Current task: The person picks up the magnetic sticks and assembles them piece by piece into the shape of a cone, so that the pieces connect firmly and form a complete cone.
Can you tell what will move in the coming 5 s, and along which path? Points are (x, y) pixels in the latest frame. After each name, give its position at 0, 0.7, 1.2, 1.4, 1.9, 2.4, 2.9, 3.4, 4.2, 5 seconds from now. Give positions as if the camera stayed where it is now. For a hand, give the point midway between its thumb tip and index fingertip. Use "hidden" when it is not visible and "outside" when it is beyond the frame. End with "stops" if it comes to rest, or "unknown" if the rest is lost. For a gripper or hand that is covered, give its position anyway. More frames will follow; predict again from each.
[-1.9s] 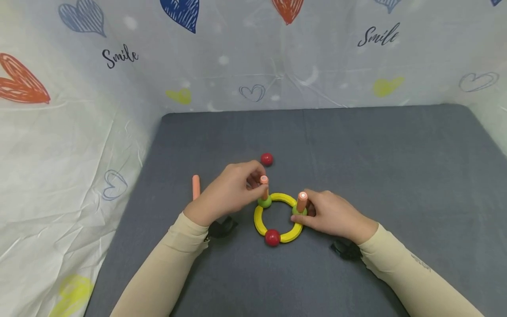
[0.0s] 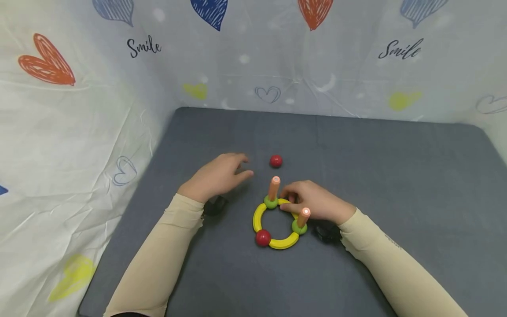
yellow magnetic ring with red and green balls: (278, 224) (286, 220) (291, 218) (292, 216) (295, 216) stops
orange magnetic stick: (274, 188) (291, 185) (301, 184) (305, 183) (318, 190) (320, 194) (319, 194) (319, 194) (317, 196) (307, 195)
orange magnetic stick: (303, 217) (313, 220) (317, 221) (317, 222) (311, 227) stops
orange magnetic stick: hidden hidden hidden hidden (231, 180) (261, 187) (277, 195) stops
left hand: (249, 170) (210, 170) (207, 182) (211, 179) (237, 176) (262, 187) (277, 196) (272, 195) (277, 164) (284, 166)
right hand: (280, 208) (293, 206) (302, 206) (306, 206) (316, 213) (317, 218) (316, 217) (315, 212) (309, 203) (303, 203)

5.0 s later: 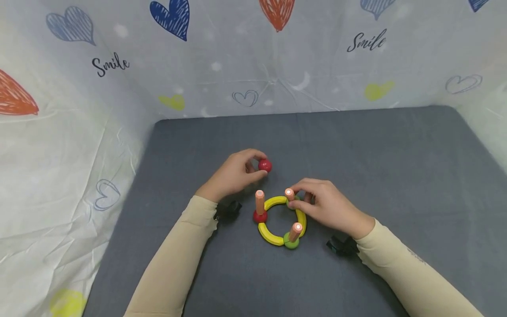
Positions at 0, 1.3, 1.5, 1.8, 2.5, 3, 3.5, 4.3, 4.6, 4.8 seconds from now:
orange magnetic stick: (295, 232) (295, 232) (295, 232) (295, 232) (295, 232) (295, 232) (295, 230) (286, 218) stops
orange magnetic stick: (260, 202) (261, 201) (261, 200) (267, 201) (271, 208) stops
red magnetic ball: (265, 166) (288, 184) (287, 184) (281, 188) (278, 190) (278, 190) (278, 190) (281, 198) (283, 204) (284, 204)
left hand: (266, 168) (267, 199) (261, 204) (269, 206) (262, 200) (291, 248) (292, 242) (286, 237) stops

